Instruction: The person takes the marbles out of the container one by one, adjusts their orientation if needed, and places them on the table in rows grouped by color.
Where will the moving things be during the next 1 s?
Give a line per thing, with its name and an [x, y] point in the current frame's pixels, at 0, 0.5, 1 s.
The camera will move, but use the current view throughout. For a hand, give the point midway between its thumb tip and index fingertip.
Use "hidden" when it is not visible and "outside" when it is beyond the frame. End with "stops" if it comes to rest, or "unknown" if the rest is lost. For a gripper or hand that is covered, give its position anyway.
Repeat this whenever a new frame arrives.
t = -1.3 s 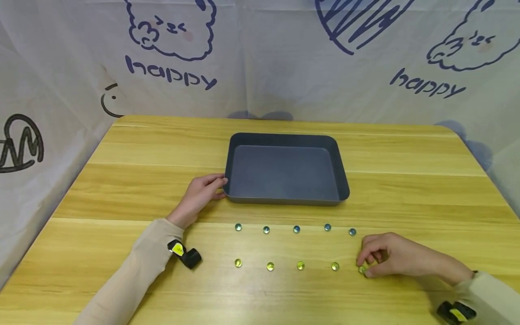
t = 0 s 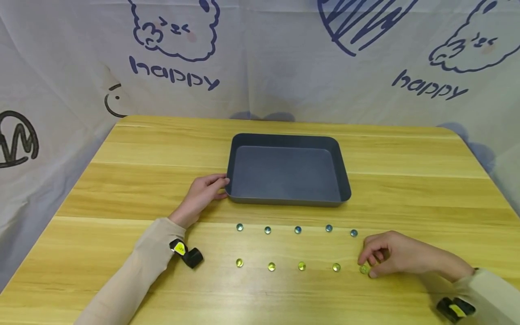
right hand: [358, 264] [361, 261] [366, 232]

